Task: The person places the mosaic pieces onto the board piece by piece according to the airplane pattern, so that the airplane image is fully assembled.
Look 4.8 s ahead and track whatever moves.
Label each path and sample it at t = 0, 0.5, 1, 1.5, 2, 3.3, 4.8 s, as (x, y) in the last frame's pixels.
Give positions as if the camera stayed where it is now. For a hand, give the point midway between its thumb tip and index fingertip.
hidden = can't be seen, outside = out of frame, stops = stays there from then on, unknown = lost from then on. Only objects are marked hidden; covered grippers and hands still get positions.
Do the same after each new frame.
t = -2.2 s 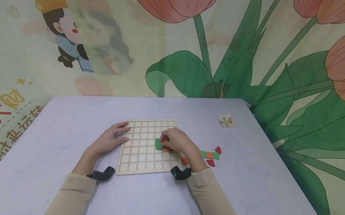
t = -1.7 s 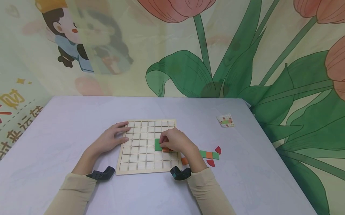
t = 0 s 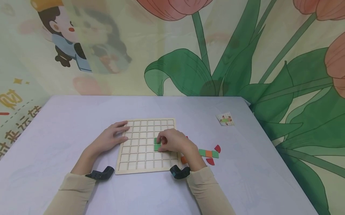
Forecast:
green square tile: (202, 153) (202, 151) (198, 143) (195, 136) (192, 132) (152, 141) (150, 141)
right hand: (157, 147) (190, 139) (194, 136) (193, 137) (190, 133) (150, 142) (150, 141)

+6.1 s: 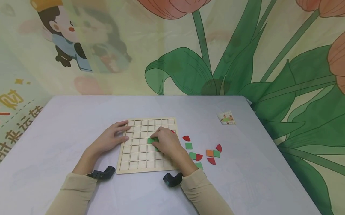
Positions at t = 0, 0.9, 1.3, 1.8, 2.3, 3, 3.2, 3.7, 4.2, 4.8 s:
green square tile: (189, 146) (189, 146) (189, 146) (189, 146) (198, 141) (194, 134) (192, 131) (191, 131) (189, 130) (186, 130)
right hand: (151, 141) (165, 131) (182, 128) (187, 136) (196, 134) (189, 132) (188, 131) (189, 131) (187, 131) (185, 131)

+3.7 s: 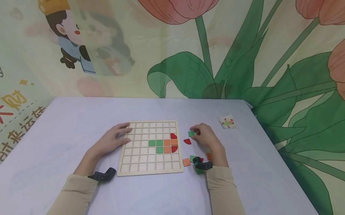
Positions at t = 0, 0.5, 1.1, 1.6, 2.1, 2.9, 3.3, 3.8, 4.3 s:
green square tile: (192, 134) (190, 133) (188, 133) (182, 132) (178, 131) (166, 135) (158, 138) (150, 144) (148, 144)
right hand: (190, 134) (188, 134) (186, 134) (180, 133) (175, 132) (163, 136) (155, 139) (148, 144) (146, 145)

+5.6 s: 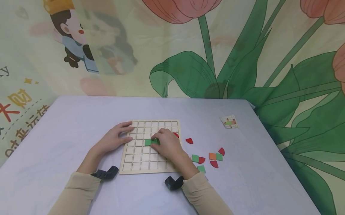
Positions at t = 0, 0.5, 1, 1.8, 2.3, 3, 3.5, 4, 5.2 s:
right hand: (150, 143) (149, 143) (149, 143) (149, 143) (149, 143) (149, 144) (148, 143) (148, 143) (192, 131)

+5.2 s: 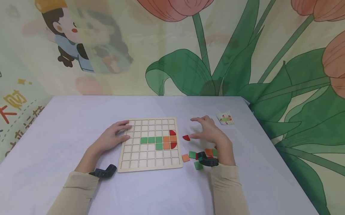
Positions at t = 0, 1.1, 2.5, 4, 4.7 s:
green square tile: (198, 165) hidden (195, 134) (197, 132) (186, 128)
green square tile: (192, 155) (192, 150) (187, 140) stops
red quarter-circle tile: (197, 156) (197, 154) (201, 144) stops
right hand: (189, 128) (191, 147) (194, 131) (197, 133) (185, 129)

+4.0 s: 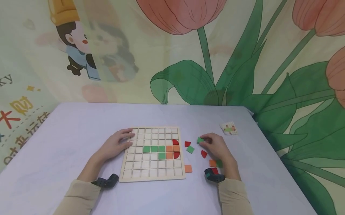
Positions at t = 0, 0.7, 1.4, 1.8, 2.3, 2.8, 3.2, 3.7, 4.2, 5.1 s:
green square tile: (201, 140) (189, 136) (170, 141) (161, 147) (156, 154) (155, 155) stops
right hand: (200, 141) (188, 137) (169, 142) (159, 148) (154, 154) stops

